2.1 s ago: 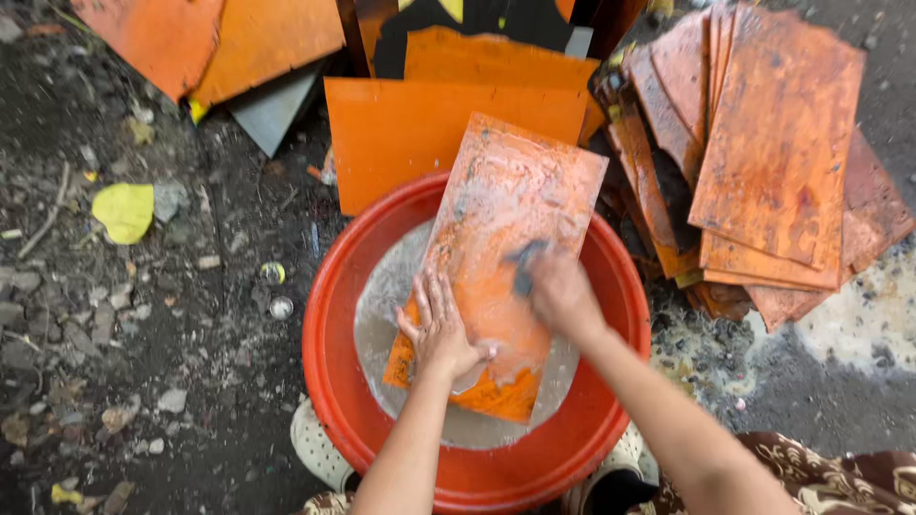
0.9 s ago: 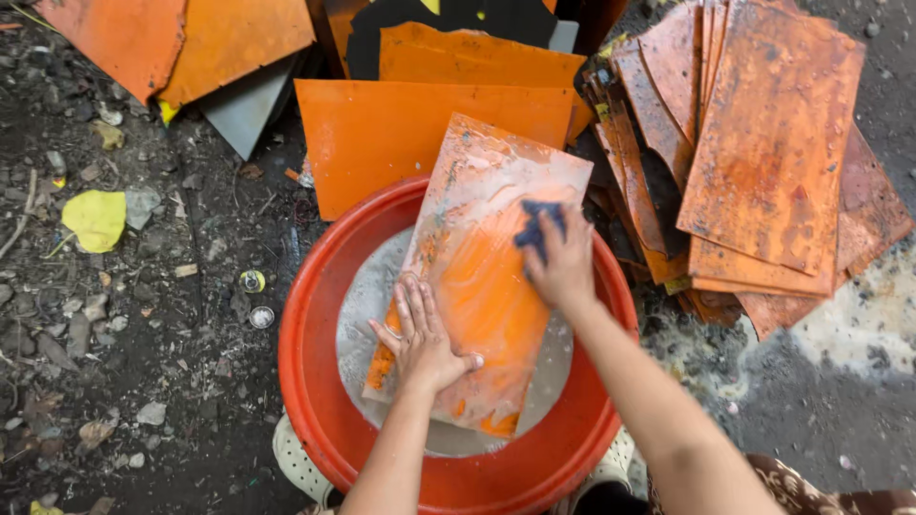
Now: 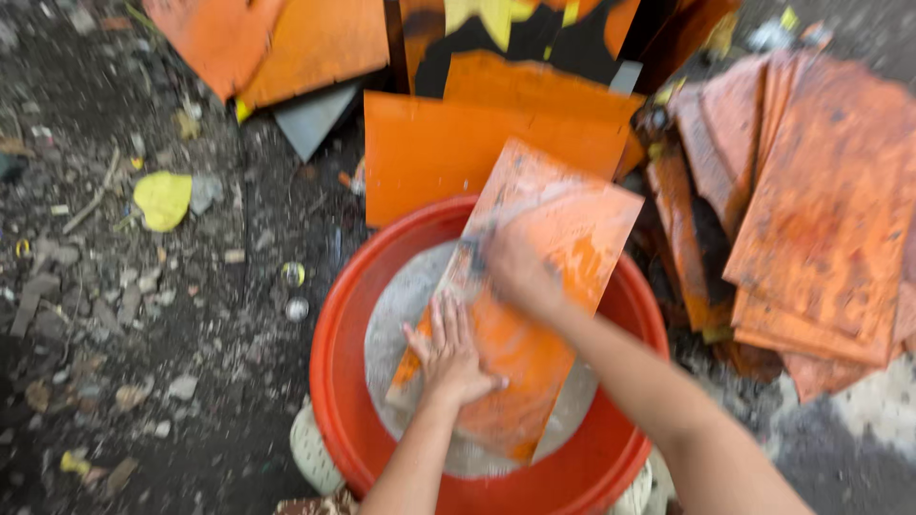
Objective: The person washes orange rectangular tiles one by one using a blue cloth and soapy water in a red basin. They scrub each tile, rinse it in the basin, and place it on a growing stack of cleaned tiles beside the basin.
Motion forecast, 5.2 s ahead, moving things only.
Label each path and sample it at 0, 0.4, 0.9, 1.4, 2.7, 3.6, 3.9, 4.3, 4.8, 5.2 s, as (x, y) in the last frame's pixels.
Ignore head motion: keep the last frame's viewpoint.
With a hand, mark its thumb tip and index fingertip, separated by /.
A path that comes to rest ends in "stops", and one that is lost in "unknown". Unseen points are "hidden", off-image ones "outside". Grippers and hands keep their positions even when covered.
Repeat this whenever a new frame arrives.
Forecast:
wet orange rectangular tile: (515, 300) (512, 302) (513, 304) (518, 305) (529, 290) (483, 255) (494, 264) (497, 260) (486, 273) (486, 275)
blue cloth: (482, 255) (478, 285) (477, 281) (512, 209) (564, 396) (575, 429) (553, 383) (536, 431) (520, 280) (537, 288)
left hand: (505, 388)/(455, 302) (507, 382)/(451, 298) (508, 382)/(450, 294) (508, 385)/(458, 295) (482, 330)/(426, 285) (469, 342)/(468, 338) (400, 292)/(366, 272) (417, 322)/(381, 263) (507, 347)/(465, 272) (513, 346)/(467, 266)
right hand: (490, 270)/(483, 240) (463, 289)/(460, 259) (461, 289)/(457, 274) (501, 195)/(513, 173) (554, 385)/(562, 357) (571, 435)/(551, 415) (542, 415)/(547, 365) (532, 440)/(525, 409) (496, 316)/(498, 280) (520, 311)/(524, 284)

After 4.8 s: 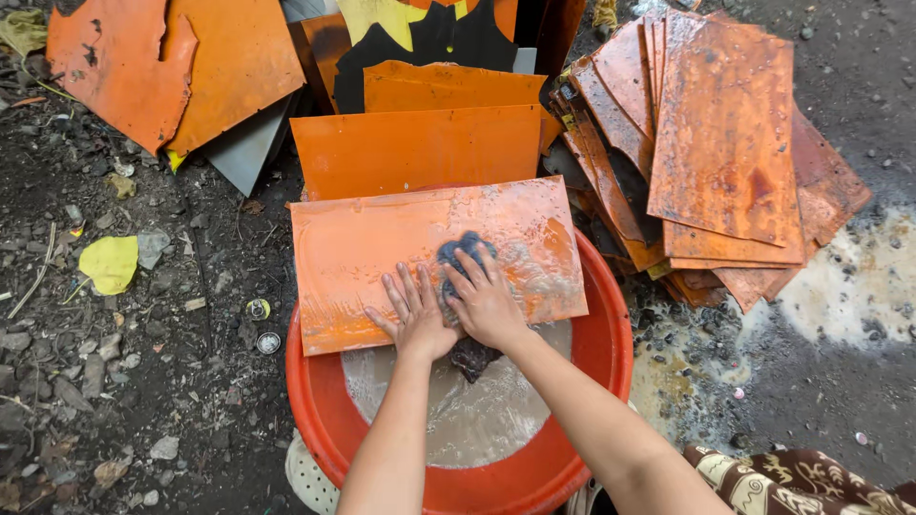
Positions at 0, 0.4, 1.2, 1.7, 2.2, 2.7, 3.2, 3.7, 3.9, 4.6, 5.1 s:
wet orange rectangular tile: (437, 265) (436, 266) (437, 255) (440, 260) (436, 263) (439, 250) (420, 251) (421, 246) (421, 247) (416, 244) (449, 218)
blue cloth: (465, 263) (485, 268) (541, 212) (446, 225) (538, 241) (559, 203) (532, 196) (559, 251) (507, 250) (542, 262) (547, 340)
left hand: (470, 330)/(416, 268) (473, 327)/(417, 262) (481, 323)/(421, 263) (481, 325)/(418, 267) (480, 321)/(414, 261) (480, 330)/(419, 261) (475, 319)/(417, 254) (474, 312)/(417, 253) (476, 310)/(418, 253) (470, 309)/(413, 256) (362, 324)/(333, 296)
right hand: (451, 301)/(445, 267) (474, 293)/(472, 267) (525, 208)/(542, 185) (425, 218)/(431, 191) (520, 225)/(535, 201) (536, 194)/(542, 176) (517, 178)/(530, 160) (539, 249)/(545, 225) (484, 254)/(489, 232) (537, 283)/(537, 262) (530, 391)/(525, 349)

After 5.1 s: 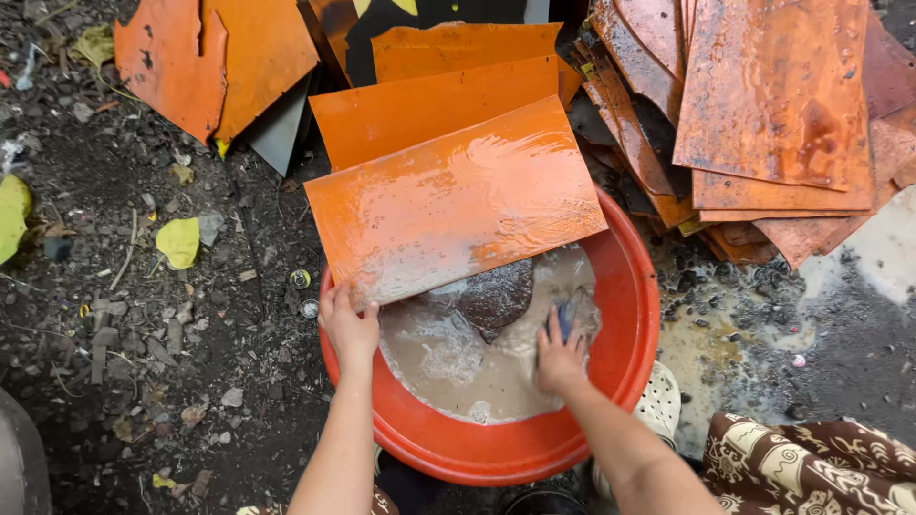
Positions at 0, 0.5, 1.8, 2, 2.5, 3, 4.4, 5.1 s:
wet orange rectangular tile: (455, 200) (456, 185) (468, 206) (473, 196) (468, 194) (468, 179) (471, 190) (469, 192)
blue cloth: (563, 320) (535, 288) (475, 265) (519, 201) (536, 199) (515, 207) (526, 192) (518, 202)
left hand: (375, 304)/(347, 278) (426, 299)/(388, 290) (454, 309)/(417, 292) (453, 302)/(404, 301) stops
right hand: (545, 370)/(541, 330) (541, 283)/(537, 258) (465, 248)/(482, 245) (514, 183)/(524, 182) (527, 187)/(538, 187) (510, 198)/(524, 196) (519, 167)/(543, 162) (507, 175)/(519, 173)

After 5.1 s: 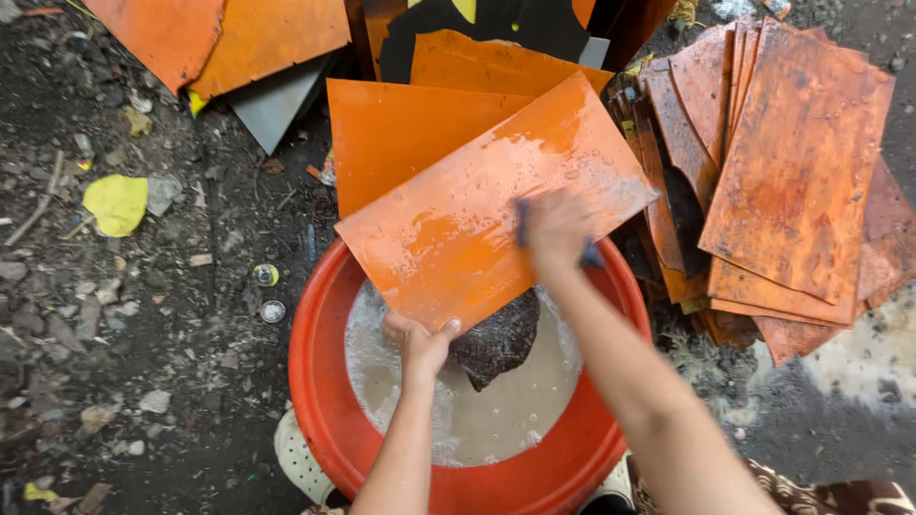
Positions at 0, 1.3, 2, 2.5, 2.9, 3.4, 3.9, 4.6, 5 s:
wet orange rectangular tile: (497, 209) (505, 204) (476, 246) (460, 250) (469, 246) (474, 242) (477, 238) (485, 231) (486, 234)
blue cloth: (547, 232) (560, 332) (528, 387) (525, 269) (455, 299) (455, 302) (452, 296) (481, 263) (434, 187)
left hand: (455, 320)/(402, 308) (461, 318)/(412, 310) (395, 331)/(340, 300) (407, 332)/(329, 296) (393, 322)/(323, 283) (402, 315)/(336, 271) (400, 313)/(334, 270) (409, 313)/(341, 267) (412, 316)/(345, 271)
right hand: (543, 202)/(555, 202) (570, 325)/(586, 317) (543, 393)/(530, 362) (520, 273)/(532, 244) (461, 293)/(468, 286) (460, 297)/(450, 287) (440, 287)/(439, 277) (476, 289)/(472, 263) (419, 187)/(429, 165)

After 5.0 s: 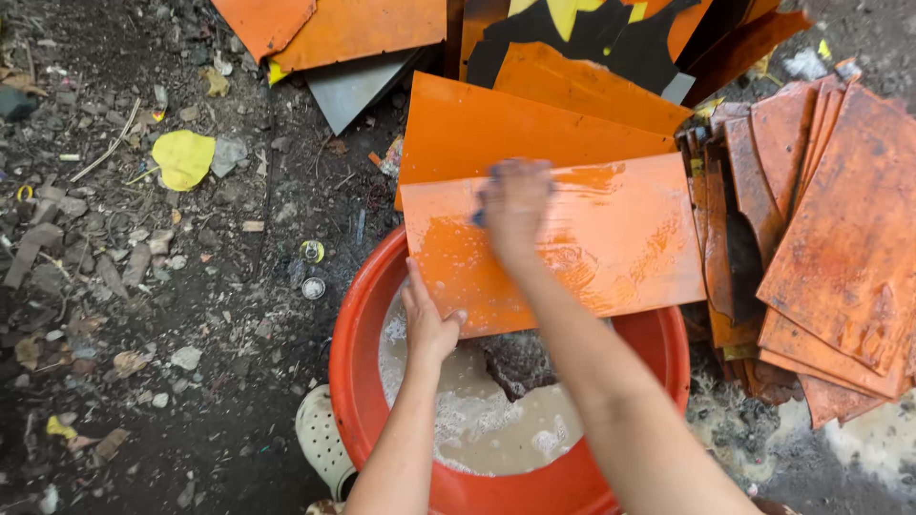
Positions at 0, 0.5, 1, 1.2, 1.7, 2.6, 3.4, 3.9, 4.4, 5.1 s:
wet orange rectangular tile: (552, 246) (553, 250) (554, 245) (548, 235) (560, 239) (587, 220) (556, 259) (548, 248) (559, 241) (567, 245)
blue cloth: (505, 192) (553, 193) (544, 261) (567, 215) (648, 250) (594, 361) (490, 297) (484, 309) (470, 313) (483, 355)
left hand: (464, 317)/(404, 263) (463, 312)/(407, 254) (460, 310)/(406, 255) (461, 307)/(402, 256) (465, 309)/(408, 253) (444, 322)/(419, 290) (442, 306)/(416, 286) (538, 301)/(529, 278) (506, 311)/(498, 299) (508, 369)/(508, 347)
right hand: (490, 189)/(503, 169) (545, 191)/(550, 172) (539, 272)/(534, 248) (552, 218)/(566, 201) (631, 251)/(652, 227) (566, 402)/(566, 364) (545, 303)/(550, 272) (540, 312)/(568, 265) (545, 311)/(575, 266) (553, 312)/(578, 263)

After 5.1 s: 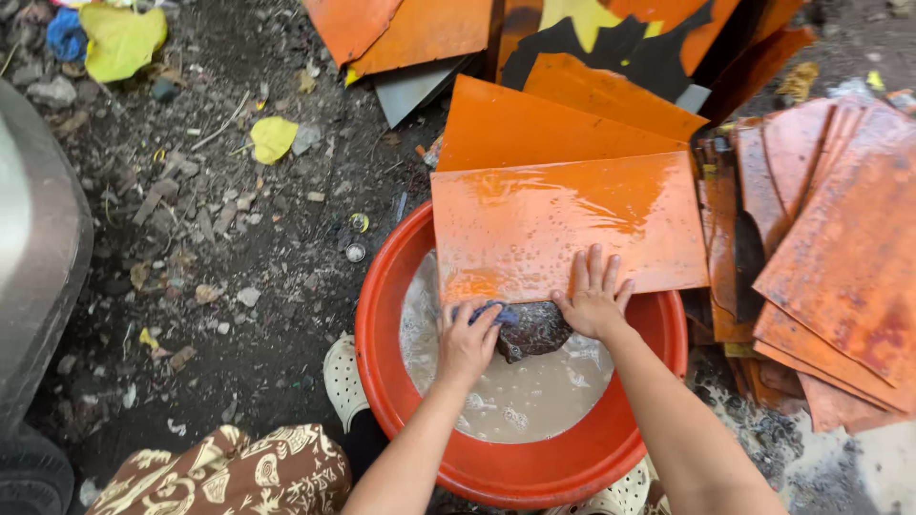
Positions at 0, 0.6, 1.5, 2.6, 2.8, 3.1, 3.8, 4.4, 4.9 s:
wet orange rectangular tile: (570, 229) (575, 213) (558, 216) (558, 214) (563, 220) (567, 214) (581, 229) (523, 162) (589, 129)
blue cloth: (479, 315) (555, 267) (607, 250) (515, 187) (659, 171) (474, 202) (703, 311) (723, 311) (603, 366)
left hand: (497, 325)/(498, 304) (502, 265)/(493, 235) (473, 290)/(426, 231) (471, 290)/(426, 234) (476, 294)/(430, 235) (472, 286)/(429, 232) (452, 245)/(447, 238) (383, 131)/(384, 134) (539, 163)/(537, 150)
right hand: (554, 292)/(583, 251) (630, 308)/(644, 291) (631, 225)/(639, 226) (493, 204)/(483, 182) (632, 150)/(635, 135) (446, 217)/(442, 186) (686, 314)/(699, 295) (741, 296)/(746, 278) (659, 320)/(662, 310)

